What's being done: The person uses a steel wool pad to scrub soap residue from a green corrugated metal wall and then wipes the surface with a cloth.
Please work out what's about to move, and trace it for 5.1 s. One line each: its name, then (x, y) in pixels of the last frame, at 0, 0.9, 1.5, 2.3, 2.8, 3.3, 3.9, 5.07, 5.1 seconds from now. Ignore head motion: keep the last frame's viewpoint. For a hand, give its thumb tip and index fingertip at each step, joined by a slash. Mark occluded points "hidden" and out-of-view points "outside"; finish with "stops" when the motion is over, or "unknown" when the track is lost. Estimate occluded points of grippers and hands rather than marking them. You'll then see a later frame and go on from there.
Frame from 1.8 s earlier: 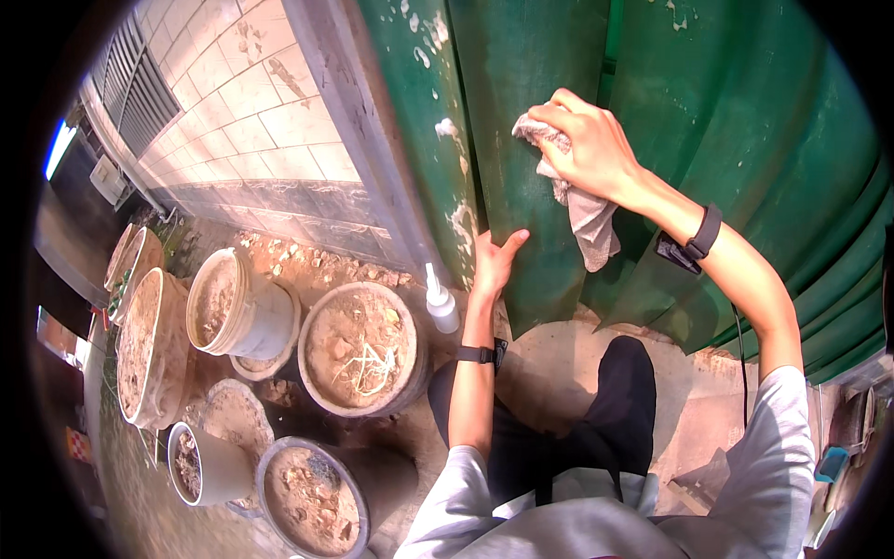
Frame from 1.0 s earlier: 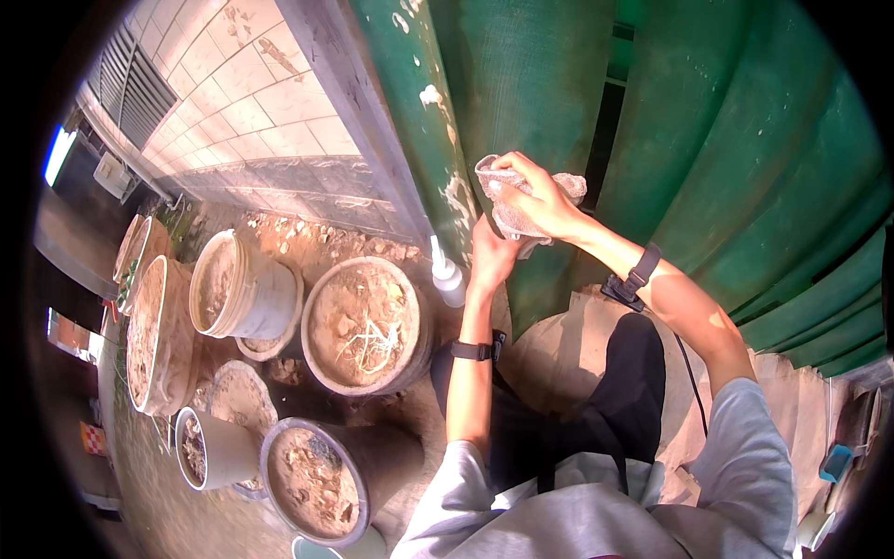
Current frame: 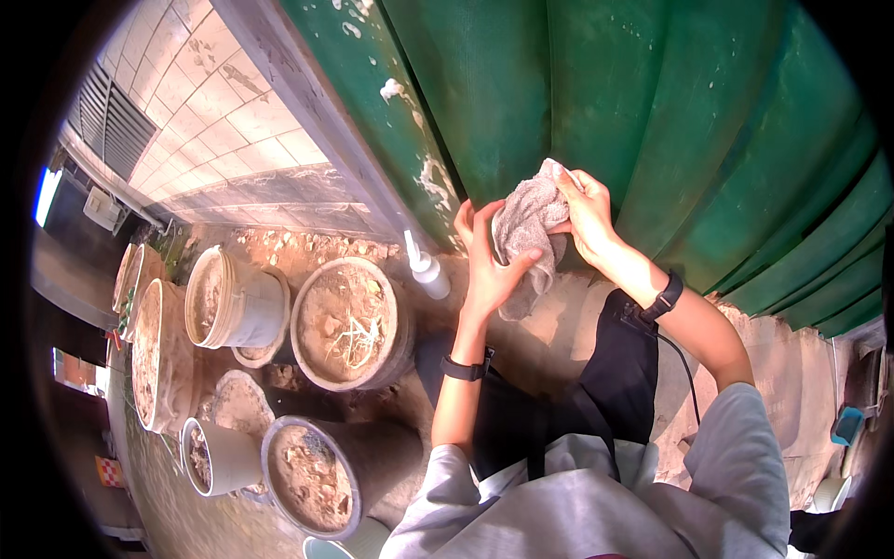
beige terry cloth: (531, 231) (549, 202) (590, 212) (510, 289) (529, 249) (541, 233) (577, 258) (540, 278) (542, 279)
left hand: (532, 244)/(495, 207) (419, 218)/(444, 220) (503, 230)/(497, 208) (443, 225)/(411, 162) (418, 248)/(394, 201) (429, 230)/(426, 240) (535, 194)/(548, 179) (529, 253)/(533, 218) (530, 255)/(534, 220)
right hand: (554, 164)/(550, 182) (641, 72)/(621, 88) (697, 119)/(669, 137) (561, 285)/(537, 311) (636, 191)/(633, 156) (611, 173)/(619, 181) (557, 204)/(560, 165) (545, 278)/(542, 231) (544, 273)/(537, 236)

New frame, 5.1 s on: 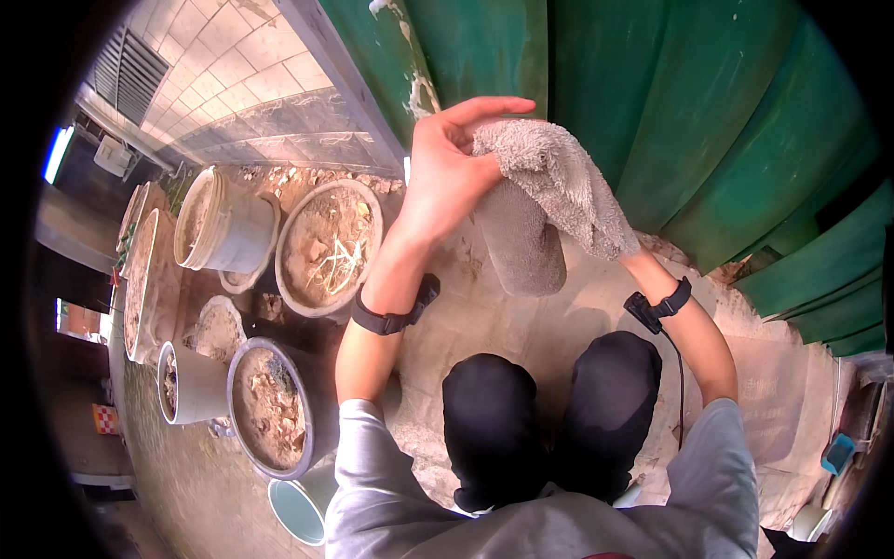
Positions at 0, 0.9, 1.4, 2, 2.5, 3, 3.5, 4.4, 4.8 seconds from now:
beige terry cloth: (542, 196) (551, 186) (601, 176) (654, 307) (704, 199) (618, 24) (790, 32) (590, 23) outside
green plastic curtain strip: (486, 49) (486, 49) (486, 49) (484, 12) outside outside outside outside outside
left hand: (523, 149)/(530, 113) (486, 140)/(498, 121) (522, 99)/(523, 77) (472, 74)/(470, 71) (437, 136)/(441, 129) (473, 179)/(464, 152) (568, 77)/(561, 81) (586, 153)/(580, 140) (481, 100)/(524, 92)
right hand: (547, 198)/(543, 159) (647, 167)/(583, 157) (630, 173)/(593, 162) (677, 307)/(653, 296) (699, 214)/(708, 192) (622, 26)/(623, 8) (790, 37)/(801, 32) (583, 32)/(581, 7) outside

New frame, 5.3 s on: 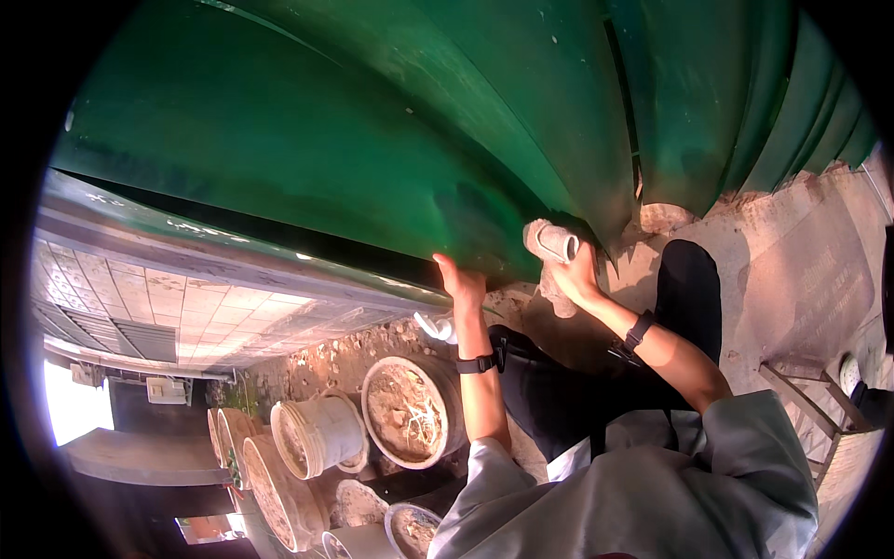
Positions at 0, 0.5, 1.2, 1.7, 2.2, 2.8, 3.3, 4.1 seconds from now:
beige terry cloth: (550, 252) (509, 252) (462, 254) (533, 295) (507, 302) (632, 288) (589, 297) (632, 295)
green plastic curtain strip: (293, 147) (322, 175) (308, 153) (370, 209) (383, 232) (449, 285) (440, 273) (449, 274)
left hand: (427, 257)/(443, 214) (428, 293)/(458, 244) (433, 263)/(456, 238) (452, 271)/(481, 247) (516, 301)/(539, 290) (514, 350)/(534, 314) (532, 326)/(539, 309) (533, 330)/(528, 314)
right hand: (545, 253)/(545, 234) (506, 273)/(506, 241) (474, 283)/(454, 250) (542, 310)/(527, 293) (522, 319)/(499, 290) (620, 299)/(626, 282) (599, 306)/(593, 287) (631, 277)/(627, 269)

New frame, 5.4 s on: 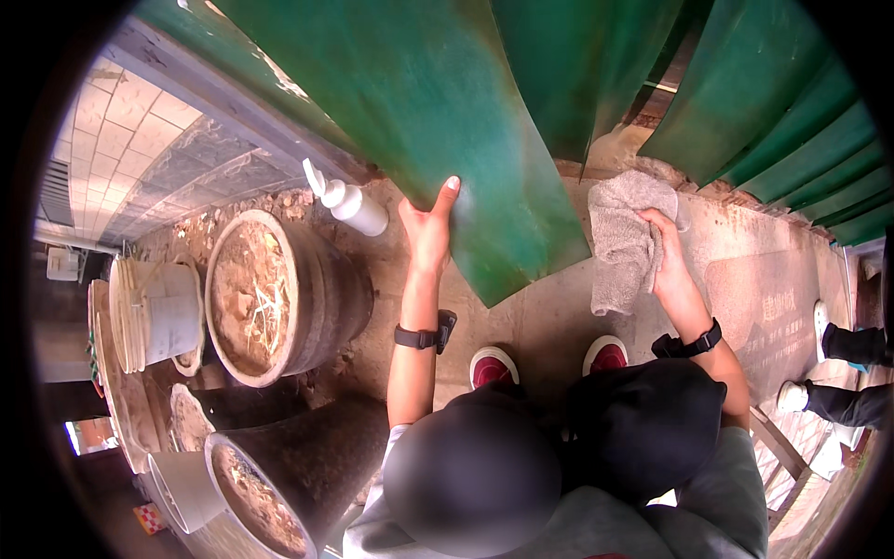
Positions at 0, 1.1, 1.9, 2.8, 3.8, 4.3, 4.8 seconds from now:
beige terry cloth: (624, 238) hidden (447, 83) (588, 182) hidden hidden outside
green plastic curtain strip: (426, 112) outside outside outside stops
green plastic curtain strip: (237, 63) (237, 63) (237, 63) (223, 24) hidden hidden outside
left hand: (455, 179)/(450, 175) (427, 83)/(425, 73) (353, 165)/(443, 117) (235, 79)/(244, 91) (342, 17)/(352, 19) (317, 32)/(325, 32) (315, 27)/(323, 26)

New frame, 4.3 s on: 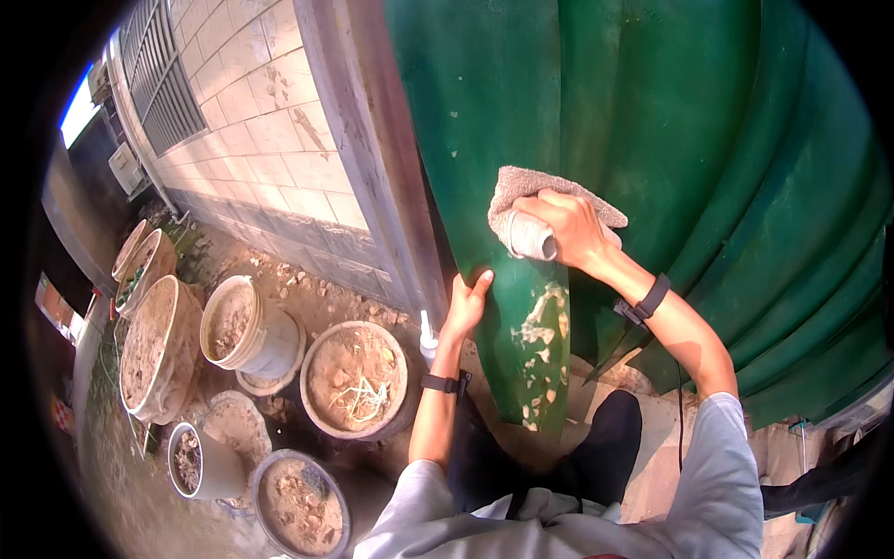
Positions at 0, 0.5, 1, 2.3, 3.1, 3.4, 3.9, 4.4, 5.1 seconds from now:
beige terry cloth: (538, 210) (517, 241) (500, 266) (535, 309) (518, 374) (597, 282) (496, 400) (554, 388) (506, 397)
green plastic curtain strip: (489, 147) (503, 184) (451, 194) (490, 235) (462, 274) (452, 274) (442, 294) (439, 297) (426, 330)
left hand: (489, 269)/(490, 265) (492, 269)/(492, 263) (460, 273)/(460, 269) (505, 343)/(504, 330) (484, 366)/(480, 354) (479, 376)/(477, 368) (461, 383)/(458, 374) (467, 389)/(465, 377) (482, 423)/(484, 413)

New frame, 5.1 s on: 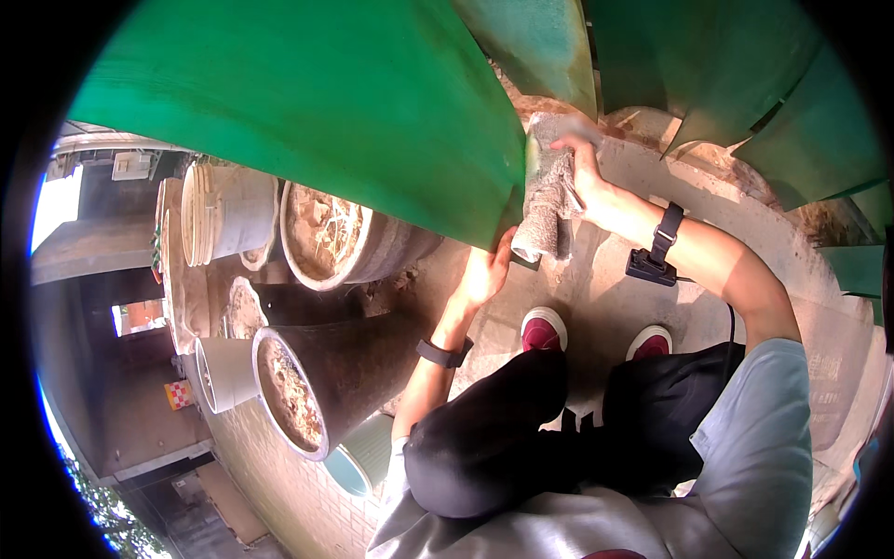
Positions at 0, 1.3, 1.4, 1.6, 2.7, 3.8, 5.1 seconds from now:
beige terry cloth: (548, 189) (530, 215) (528, 205) (577, 73) (509, 108) (547, 186) (515, 142)
green plastic curtain strip: (342, 105) (433, 95) (434, 91) (459, 102) (442, 96) (446, 110) (438, 111)
left hand: (515, 234)/(518, 217) (478, 206)/(476, 186) (476, 203)/(473, 182) (488, 195)/(488, 172) (535, 201)/(524, 167) (512, 204)/(506, 172) (503, 204)/(500, 185)
right hand: (559, 142)/(542, 155) (553, 224)/(530, 210) (552, 222)/(531, 207) (585, 70)/(573, 48) (516, 138)/(500, 104) (547, 198)/(532, 181) (529, 174)/(498, 147)

